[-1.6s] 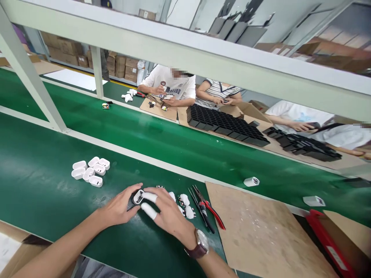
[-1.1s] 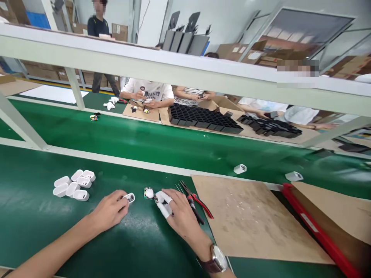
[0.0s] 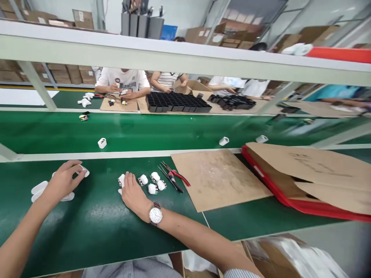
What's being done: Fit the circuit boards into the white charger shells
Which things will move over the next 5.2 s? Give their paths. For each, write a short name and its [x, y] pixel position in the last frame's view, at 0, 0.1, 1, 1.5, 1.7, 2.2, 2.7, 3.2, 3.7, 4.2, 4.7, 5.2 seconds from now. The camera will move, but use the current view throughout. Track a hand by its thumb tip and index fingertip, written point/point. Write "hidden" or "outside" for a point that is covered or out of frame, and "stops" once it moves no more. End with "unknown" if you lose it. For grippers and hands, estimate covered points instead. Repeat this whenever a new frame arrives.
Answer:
white charger shell: [85, 172] [97, 179] [103, 195] [100, 196] [99, 195] [99, 196] [98, 196] [102, 192] [81, 140] [76, 143] stops
white charger shell: [65, 183] [65, 183] [65, 183] [65, 183] [65, 183] [65, 183] [65, 183] [65, 183] [65, 183] [66, 185] [111, 192] [107, 193]
circuit board with white cap: [122, 181] [122, 179] [112, 194] [112, 196] [109, 196] hidden hidden hidden hidden hidden hidden hidden
circuit board with white cap: [143, 179] [143, 179] [143, 179] [143, 179] [143, 179] [143, 179] [143, 179] [142, 181] [124, 187] [122, 187] [121, 192] [118, 192]
left hand: [86, 172]/[83, 176] [97, 182]/[95, 184] [109, 202]/[109, 184] [108, 201]/[110, 185] [111, 203]/[110, 185] [110, 206]/[110, 184] [110, 207]/[109, 183] [107, 200]/[110, 201] [88, 143]/[87, 143] [75, 181]/[72, 186] [111, 200]/[111, 185] [108, 198]/[110, 181]
right hand: [124, 189]/[122, 182] [124, 188]/[123, 182] [120, 198]/[111, 185] [121, 198]/[109, 189] [116, 200]/[108, 189] [110, 202]/[105, 196] [110, 199]/[105, 193] [142, 180]/[138, 173] [125, 189]/[122, 185] [125, 190]/[119, 183] [122, 194]/[118, 186] [121, 194]/[113, 191]

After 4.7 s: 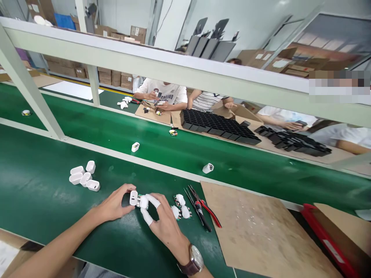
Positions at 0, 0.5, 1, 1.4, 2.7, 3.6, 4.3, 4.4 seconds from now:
metal tweezers: [190, 198] [190, 198] [190, 198] [190, 198] [190, 192] [144, 197] stops
left hand: [132, 206]/[135, 191] [130, 203]/[136, 187] [131, 205]/[136, 189] [131, 209]/[136, 187] [133, 203]/[135, 205] [132, 204]/[133, 189] stops
right hand: [147, 206]/[146, 196] [146, 205]/[139, 199] [145, 206]/[139, 205] [137, 207]/[133, 197] [198, 205]/[191, 204] [154, 204]/[148, 205] [146, 200]/[141, 202] [145, 200]/[141, 202]

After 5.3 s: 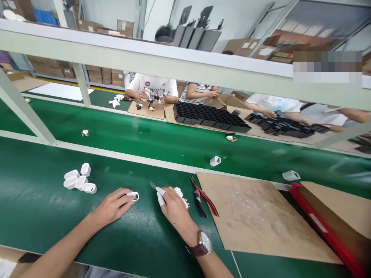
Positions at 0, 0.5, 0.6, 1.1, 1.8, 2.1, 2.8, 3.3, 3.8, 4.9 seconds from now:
white charger shell: [133, 196] [138, 164] [129, 144] [214, 161] stops
white charger shell: [89, 188] [89, 188] [89, 188] [89, 188] [93, 190] [95, 191] [127, 196] [127, 201] [126, 202] [121, 197]
circuit board with white cap: [85, 133] [85, 133] [85, 133] [116, 158] [164, 197] [160, 200] [134, 197] [122, 193] [119, 196] hidden
metal tweezers: [155, 187] [185, 177] [183, 176] [186, 187] stops
left hand: [130, 203]/[137, 199] [130, 167]/[131, 166] [125, 151]/[127, 148] unknown
right hand: [163, 196]/[155, 191] [192, 184]/[184, 181] [191, 186]/[183, 181] [166, 200]/[167, 187] [149, 200]/[147, 186] [147, 196]/[143, 187] [146, 202]/[142, 191] [140, 208]/[137, 196] [141, 208]/[132, 201] [130, 212]/[126, 205]

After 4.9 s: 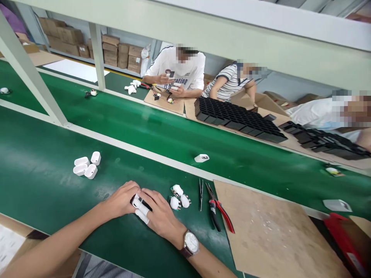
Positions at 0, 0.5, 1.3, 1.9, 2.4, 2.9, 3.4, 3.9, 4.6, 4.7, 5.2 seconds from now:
white charger shell: [136, 200] [137, 198] [161, 155] [164, 148] stops
white charger shell: [96, 158] [96, 158] [96, 158] [98, 158] [139, 193] [135, 198] [136, 196] [136, 203] [138, 201] stops
circuit board with white cap: [175, 203] [175, 203] [174, 202] [151, 201] [153, 207] [153, 210] [154, 210] [146, 201] [144, 200] [143, 199] hidden
left hand: [140, 202]/[139, 199] [141, 206]/[142, 192] [138, 157]/[139, 160] [104, 156]/[94, 159] [144, 200]/[136, 197] [133, 204]/[141, 186] [134, 199]/[142, 189] [135, 203]/[145, 187] [137, 206]/[145, 188] [137, 206]/[144, 187] [137, 208]/[142, 184]
right hand: [139, 211]/[136, 203] [148, 201]/[146, 187] [176, 209]/[173, 206] [146, 210]/[147, 201] [155, 213]/[153, 197] [163, 220]/[150, 208] [161, 217]/[157, 204] [155, 209]/[146, 199] [156, 208]/[149, 211] [154, 207]/[146, 205] [144, 205]/[141, 197]

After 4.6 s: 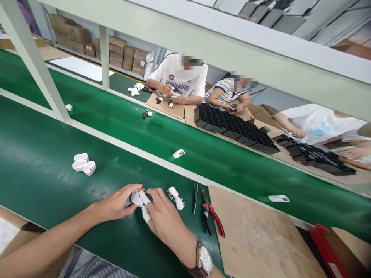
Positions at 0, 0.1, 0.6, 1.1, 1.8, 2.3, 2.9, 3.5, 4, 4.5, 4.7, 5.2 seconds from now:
white charger shell: [136, 198] [136, 196] [139, 195] [154, 195] [182, 154] stops
white charger shell: [89, 168] [89, 168] [89, 168] [89, 168] [89, 168] [89, 168] [90, 166] [128, 186] [129, 187] [131, 191] stops
circuit board with white cap: [69, 107] [69, 107] [69, 107] [69, 107] [125, 150] [166, 181] [151, 205] [147, 203] [141, 198] [137, 194] [134, 193] hidden
circuit board with white cap: [173, 192] [173, 192] [173, 192] [172, 189] [157, 193] [167, 200] stops
circuit board with white cap: [180, 203] [180, 203] [180, 203] hidden hidden [174, 195] stops
left hand: [133, 205]/[142, 187] [133, 205]/[141, 186] [133, 206]/[140, 184] [134, 196]/[136, 198] [113, 121]/[112, 120] [144, 177]/[152, 171] [91, 172]/[95, 167] [131, 192]/[136, 181] [128, 194]/[135, 175] [130, 198]/[137, 177] stops
right hand: [152, 208]/[145, 210] [150, 206]/[142, 204] [140, 204]/[137, 196] [180, 201]/[178, 190] [166, 201]/[159, 188] [174, 206]/[170, 201] [136, 191]/[143, 186] [138, 199]/[139, 189] [147, 204]/[139, 193] [144, 200]/[137, 190] [146, 201]/[137, 193] [134, 203]/[131, 191]

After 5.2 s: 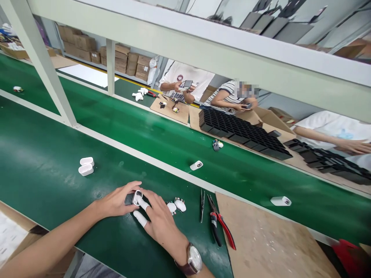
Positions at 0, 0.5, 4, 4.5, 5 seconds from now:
left hand: [136, 206]/[141, 183] [136, 200]/[138, 202] unknown
right hand: [139, 209]/[136, 197] [170, 204]/[169, 191] unknown

